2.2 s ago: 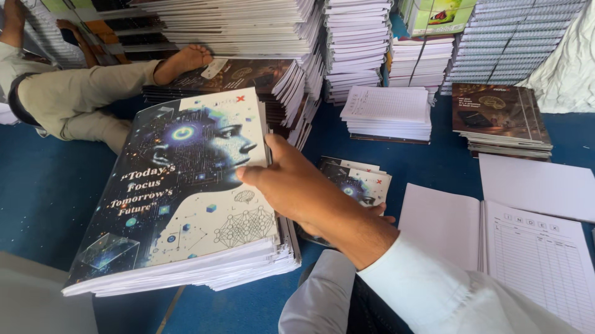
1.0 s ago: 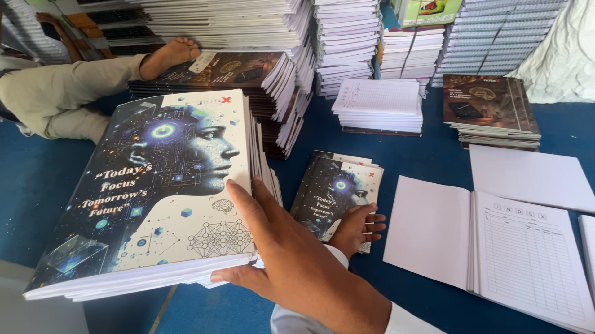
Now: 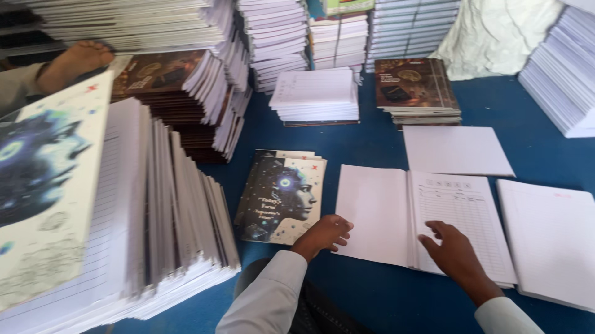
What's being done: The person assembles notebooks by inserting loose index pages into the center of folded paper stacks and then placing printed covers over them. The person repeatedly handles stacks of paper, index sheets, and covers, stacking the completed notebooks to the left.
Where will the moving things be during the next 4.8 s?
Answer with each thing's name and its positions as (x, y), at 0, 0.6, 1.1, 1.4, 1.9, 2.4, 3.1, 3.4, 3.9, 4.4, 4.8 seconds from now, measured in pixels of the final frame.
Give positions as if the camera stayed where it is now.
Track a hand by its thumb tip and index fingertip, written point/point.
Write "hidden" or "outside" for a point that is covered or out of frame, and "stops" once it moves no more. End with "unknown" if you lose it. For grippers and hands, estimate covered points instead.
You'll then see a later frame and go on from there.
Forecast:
bunch of folded index sheets: (459, 223) (464, 222) (466, 222) (461, 218) (455, 213) (451, 207) (441, 212) stops
left hand: (352, 223)/(349, 227) (421, 245)/(420, 247) (438, 244)/(434, 244) (421, 234)/(421, 231) (429, 231)/(417, 226) (459, 214)/(456, 217) (443, 214)/(445, 216) (434, 212)/(436, 214) (443, 213)/(446, 218) stops
right hand: (421, 236)/(430, 225) (453, 258)/(465, 246) (462, 252)/(471, 242) (492, 245)/(510, 251) (481, 234)/(487, 219) (454, 242)/(459, 224) (448, 232)/(460, 224) (466, 235)/(470, 224) (450, 230)/(453, 231) stops

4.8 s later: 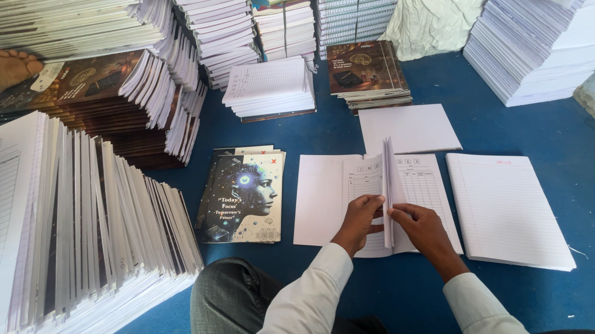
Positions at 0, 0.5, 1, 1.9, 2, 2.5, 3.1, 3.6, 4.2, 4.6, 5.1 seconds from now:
bunch of folded index sheets: (387, 193) (377, 194) (365, 199) (363, 199) (364, 199) (357, 197) (357, 178) (365, 190) (366, 192) (370, 196) (370, 196)
folded stack of lined paper: (507, 210) (507, 210) (507, 210) (507, 210) (507, 210) (507, 210) (507, 210) (507, 210) (501, 204) (507, 204) (459, 204)
left hand: (381, 197)/(386, 199) (360, 195)/(368, 197) (369, 194)/(369, 199) (364, 196)/(369, 198) (362, 196)/(368, 199) (365, 196)/(359, 191) (306, 179)/(310, 175) (306, 197)/(303, 194) (308, 205)/(292, 189) (355, 203)/(353, 194) (423, 201)/(417, 204)
right hand: (390, 212)/(394, 210) (414, 204)/(408, 206) (384, 217)/(385, 216) (393, 217)/(393, 192) (396, 217)/(393, 190) (391, 218)/(380, 209) (452, 197)/(444, 186) (455, 210)/(455, 198) (457, 229)/(473, 215) (462, 210)/(474, 211) (430, 207)/(429, 207)

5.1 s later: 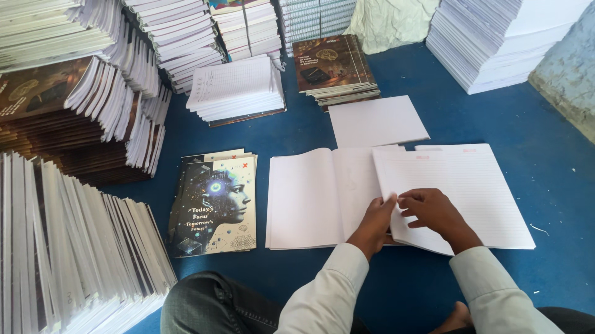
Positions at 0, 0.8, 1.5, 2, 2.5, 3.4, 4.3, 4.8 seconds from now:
folded stack of lined paper: (426, 197) (406, 168) (384, 189) (385, 190) (380, 190) (382, 190) (385, 188) (388, 186)
single index sheet: hidden hidden (305, 196) (306, 197) (308, 198) (310, 196) (323, 185) (354, 190)
left hand: (394, 195)/(390, 198) (367, 196)/(360, 179) (309, 230)/(278, 208) (309, 230)/(295, 217) (300, 210)/(291, 204) (283, 205)/(277, 200) (302, 199)/(286, 191) (347, 200)/(346, 192)
right hand: (402, 201)/(401, 200) (431, 191)/(433, 191) (408, 208)/(412, 200) (407, 209)/(411, 202) (401, 208)/(407, 200) (402, 209)/(407, 201) (401, 207)/(407, 200) (398, 208)/(404, 204)

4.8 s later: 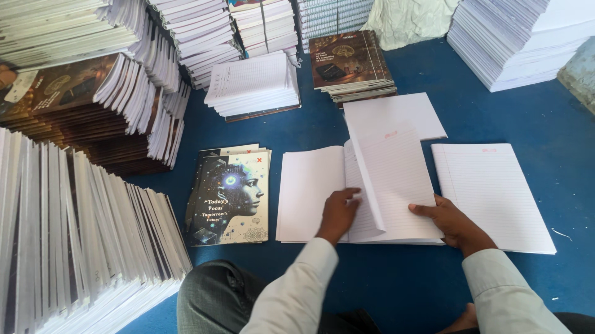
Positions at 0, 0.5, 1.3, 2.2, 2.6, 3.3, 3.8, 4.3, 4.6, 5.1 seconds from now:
folded stack of lined paper: (400, 184) (423, 155) (408, 156) (405, 158) (401, 155) (377, 174) (373, 182) (364, 189) (364, 193) (360, 197)
single index sheet: (365, 187) (384, 170) (365, 175) (365, 176) (360, 174) (375, 172) (371, 180) (360, 190) (360, 193) (356, 197)
left hand: (358, 197)/(358, 190) (334, 173)/(327, 167) (314, 171)/(326, 170) (314, 171)/(319, 173) (316, 172)/(320, 174) (344, 170)/(353, 165) (332, 175)/(337, 172) (289, 188)/(275, 191) (266, 214)/(248, 199) (252, 199)/(251, 199)
right hand: (410, 207)/(415, 203) (420, 196)/(413, 192) (403, 200)/(393, 200) (399, 203)/(391, 199) (394, 201)/(385, 198) (412, 173)/(392, 173) (394, 194)/(389, 190) (384, 205)/(383, 196) (384, 207)/(384, 198) (380, 210)/(380, 200)

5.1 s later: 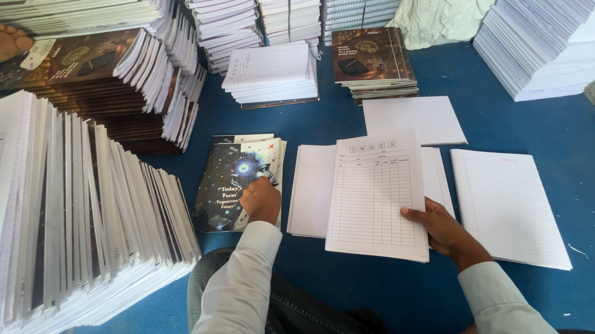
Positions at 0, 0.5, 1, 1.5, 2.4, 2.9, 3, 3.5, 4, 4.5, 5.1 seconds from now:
folded stack of lined paper: (380, 196) (349, 190) (299, 186) (340, 168) (365, 172) (367, 171) (367, 172) (366, 173) (363, 173) (335, 160) (244, 90)
single index sheet: (376, 196) (344, 191) (295, 184) (335, 166) hidden hidden hidden hidden hidden hidden hidden
printed face cover: (242, 186) (238, 178) (250, 176) (271, 161) (357, 170) (362, 172) (362, 172) (364, 173) (362, 173) (333, 160) (249, 86)
left hand: (268, 189)/(266, 189) (261, 180)/(256, 187) (272, 186)/(264, 190) (268, 171)/(200, 148) (289, 164)/(299, 156) (294, 164)/(304, 154) (294, 164)/(305, 154) (300, 164)/(310, 155) (312, 171)/(317, 167) (285, 167)/(290, 161) (243, 179)/(266, 180)
right hand: (401, 210)/(400, 201) (369, 206)/(370, 195) (296, 198)/(295, 190) (327, 191)/(322, 181) (393, 200)/(383, 185) (392, 203)/(383, 189) (391, 204)/(382, 190) (392, 206)/(385, 195) (389, 204)/(381, 197) (388, 190)/(379, 185) (292, 160)/(278, 143)

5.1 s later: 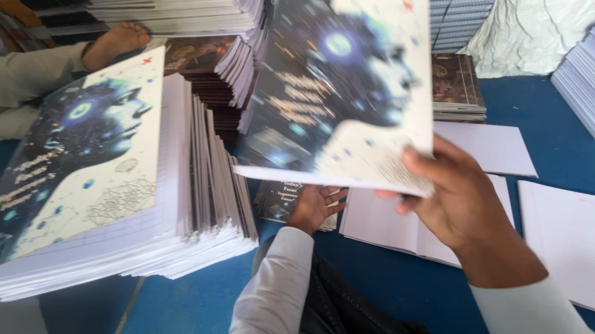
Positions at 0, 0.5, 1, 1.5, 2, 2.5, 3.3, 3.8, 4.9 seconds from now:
folded stack of lined paper: (344, 93) (109, 99) (112, 152) (99, 166) (121, 160) stops
printed face cover: (342, 91) (110, 97) (114, 151) (100, 165) (105, 155) (105, 155) (105, 155) (105, 155) hidden
single index sheet: (377, 221) (377, 221) (377, 221) (377, 221) (377, 221) (377, 221) (395, 178) (412, 183) (426, 190)
left hand: (316, 174)/(336, 179) (320, 174)/(337, 179) (323, 178)/(336, 183) (329, 180)/(340, 186) (337, 187)/(336, 185) (357, 203)/(352, 207) (362, 196)/(359, 202) (377, 212)/(369, 215) (368, 220)/(369, 212)
right hand: (413, 153)/(390, 140) (178, 127)/(164, 124) (169, 172)/(165, 164) (162, 192)/(188, 167) (289, 164)/(303, 142) (377, 237)/(384, 220) (380, 225)/(388, 233) (403, 224)/(406, 224) (539, 256)/(560, 250)

